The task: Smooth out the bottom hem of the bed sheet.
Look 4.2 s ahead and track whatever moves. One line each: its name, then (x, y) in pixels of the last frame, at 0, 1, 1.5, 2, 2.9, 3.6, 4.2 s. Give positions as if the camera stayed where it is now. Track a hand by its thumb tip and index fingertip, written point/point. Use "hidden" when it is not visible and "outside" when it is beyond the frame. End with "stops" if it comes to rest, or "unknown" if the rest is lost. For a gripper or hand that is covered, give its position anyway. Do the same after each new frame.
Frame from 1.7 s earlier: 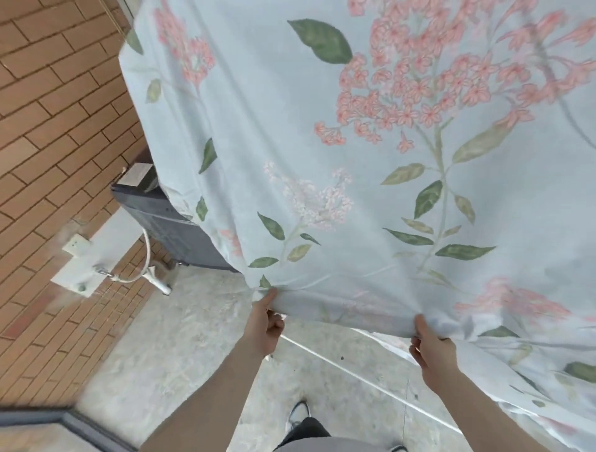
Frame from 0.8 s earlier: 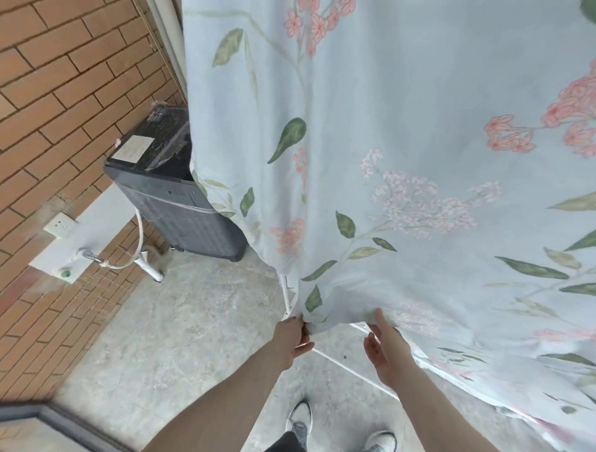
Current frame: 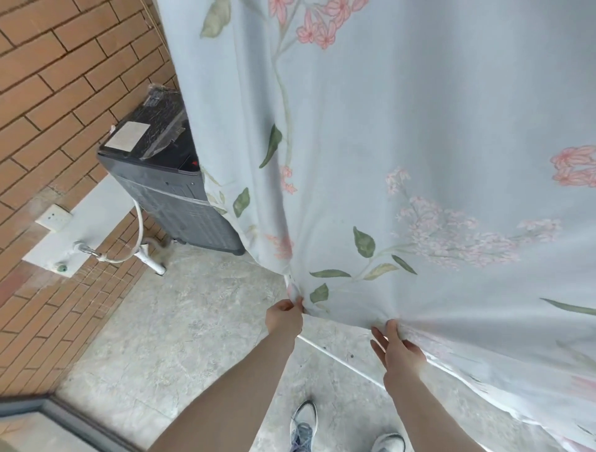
light blue floral bed sheet: (400, 172) (420, 198) (560, 225) (560, 225) (560, 225) outside outside
left hand: (298, 301)/(302, 311) (320, 337)/(309, 331) (419, 410)/(420, 393) outside outside outside outside
right hand: (386, 323)/(385, 331) (392, 360)/(397, 360) (498, 446)/(511, 424) outside outside outside outside

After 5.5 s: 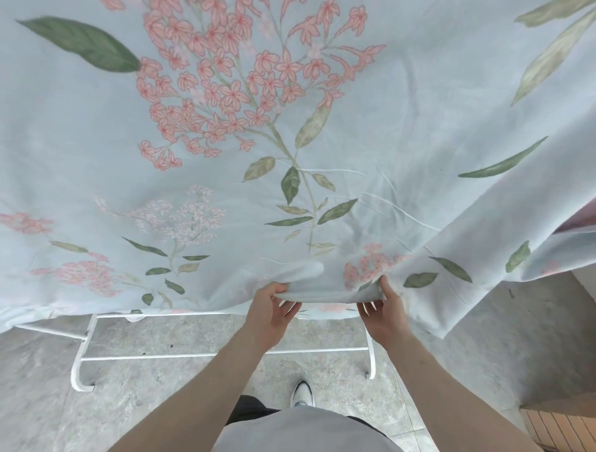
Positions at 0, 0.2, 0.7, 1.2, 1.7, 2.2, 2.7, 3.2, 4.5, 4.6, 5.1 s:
light blue floral bed sheet: (270, 154) (268, 155) (288, 164) (304, 164) (297, 170) (282, 180) (197, 160) (197, 160) (197, 160) (197, 160) outside
left hand: (290, 290)/(288, 285) (294, 297)/(292, 286) (302, 294)/(296, 297) (307, 297)/(299, 306) (309, 299)/(305, 310) (303, 300)/(300, 312) (237, 345)/(233, 344) (92, 373)/(88, 369) outside outside outside
right hand: (378, 275)/(370, 281) (372, 287)/(362, 287) (417, 312)/(410, 314) (427, 315)/(418, 324) (417, 302)/(409, 312) (407, 303)/(396, 315) (316, 325)/(319, 331) (166, 320)/(174, 310) outside outside outside

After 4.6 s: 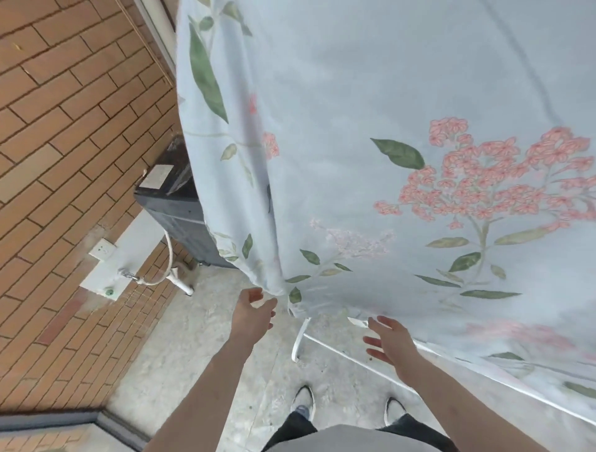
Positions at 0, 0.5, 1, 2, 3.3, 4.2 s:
light blue floral bed sheet: (405, 172) (394, 172) (389, 176) (391, 182) (379, 205) (524, 199)
left hand: (274, 299)/(261, 293) (205, 220)/(207, 226) (271, 260)/(252, 240) (294, 264)/(286, 276) (318, 273)/(305, 283) (302, 348)/(302, 336)
right hand: (366, 320)/(374, 318) (359, 313)/(364, 320) (375, 294)/(377, 307) (398, 303)/(397, 305) (412, 339)/(405, 345) (362, 359)/(378, 347)

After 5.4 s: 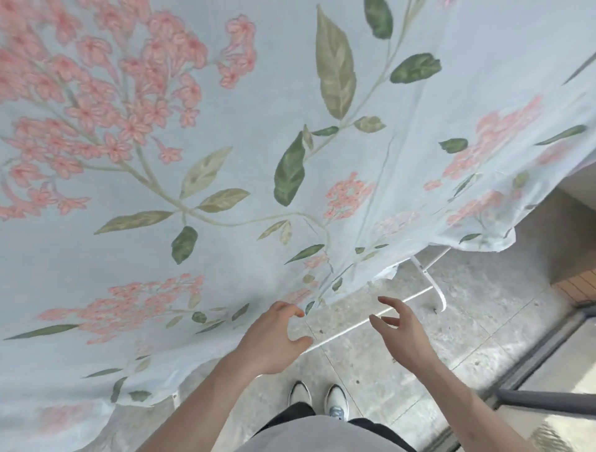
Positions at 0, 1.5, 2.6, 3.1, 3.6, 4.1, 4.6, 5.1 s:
light blue floral bed sheet: (270, 158) (270, 158) (368, 155) (350, 181) (340, 193) (194, 188) stops
left hand: (312, 334)/(304, 312) (437, 260)/(412, 246) (480, 252)/(453, 248) (447, 230)/(431, 222) (453, 234)/(434, 224) (456, 288)/(429, 279) (399, 392)/(372, 381) outside
right hand: (372, 314)/(376, 298) (494, 247)/(496, 257) (478, 225)/(480, 228) (475, 239)/(474, 240) (469, 245)/(464, 251) (463, 266)/(450, 260) (417, 334)/(394, 325) (320, 417)/(291, 407)

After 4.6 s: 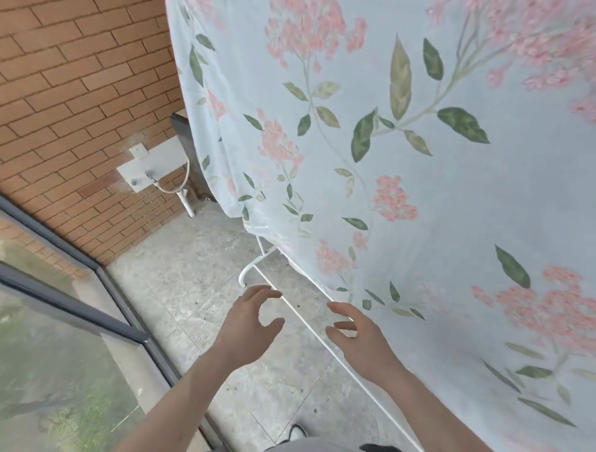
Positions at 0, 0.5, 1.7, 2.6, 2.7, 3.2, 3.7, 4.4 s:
light blue floral bed sheet: (410, 177) (410, 177) (410, 177) (175, 18) (170, 12) outside outside outside
left hand: (281, 320)/(282, 296) (204, 269)/(203, 251) (148, 82)/(154, 68) outside outside outside outside outside
right hand: (329, 325)/(327, 302) (251, 262)/(252, 245) (168, 101)/(171, 88) (212, 84)/(217, 71) (211, 83)/(216, 72) (170, 50)/(173, 38) (158, 32)/(162, 21) outside

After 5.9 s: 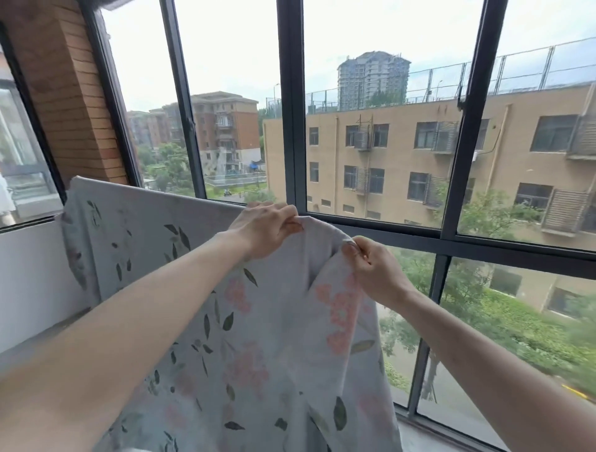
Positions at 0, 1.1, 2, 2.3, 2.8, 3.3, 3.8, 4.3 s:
light blue floral bed sheet: (233, 317) (250, 285) (259, 303) (255, 303) (260, 293) (254, 287) (259, 296) (259, 296)
left hand: (299, 222)/(288, 227) (334, 207)/(325, 208) (316, 217)/(323, 203) (310, 221)/(321, 204) (306, 222)/(321, 208) (308, 226)/(323, 209) (306, 243)/(321, 207) (125, 402)/(140, 364)
right hand: (347, 243)/(349, 263) (383, 219)/(384, 215) (446, 187)/(442, 189) (408, 265)/(410, 272) (429, 184)/(416, 183) (385, 242)/(374, 248) (376, 264)/(376, 247) (244, 348)/(238, 331)

